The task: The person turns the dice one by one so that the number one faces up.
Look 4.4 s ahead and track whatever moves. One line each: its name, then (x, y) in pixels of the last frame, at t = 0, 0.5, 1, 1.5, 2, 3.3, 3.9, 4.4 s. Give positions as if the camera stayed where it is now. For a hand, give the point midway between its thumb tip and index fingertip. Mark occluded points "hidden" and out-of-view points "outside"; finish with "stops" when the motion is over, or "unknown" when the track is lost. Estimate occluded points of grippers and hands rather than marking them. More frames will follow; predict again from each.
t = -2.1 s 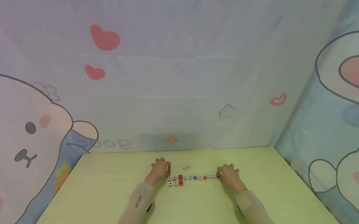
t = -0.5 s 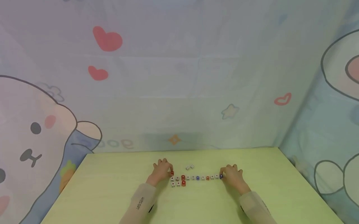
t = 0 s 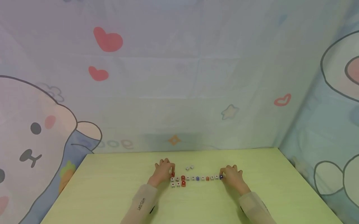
small red die: (173, 174) (173, 175) (173, 174) (173, 174) (173, 173) (189, 182) stops
left hand: (173, 171) (172, 170) (173, 170) (173, 170) (174, 170) (188, 179) stops

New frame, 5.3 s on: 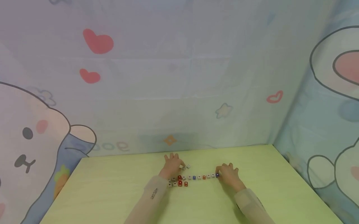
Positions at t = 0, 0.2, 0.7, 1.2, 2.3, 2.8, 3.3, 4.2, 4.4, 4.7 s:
small white die: (183, 168) (184, 168) (183, 168) (181, 170) (186, 171) (191, 181) (191, 182) stops
left hand: (183, 164) (183, 164) (181, 166) (180, 166) (186, 169) (189, 177) (190, 178) (187, 163) (186, 164) (183, 165)

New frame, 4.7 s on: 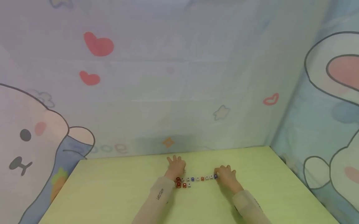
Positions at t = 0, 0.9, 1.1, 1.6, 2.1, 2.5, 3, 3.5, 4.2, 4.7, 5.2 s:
small white die: hidden (182, 169) (183, 168) (185, 170) (184, 171) (185, 172) (185, 173) (192, 176) (194, 180) (196, 182) (194, 184)
left hand: (181, 167) (176, 166) (179, 163) (182, 165) (182, 167) (181, 169) (182, 169) (188, 172) (192, 179) (192, 179) (189, 173)

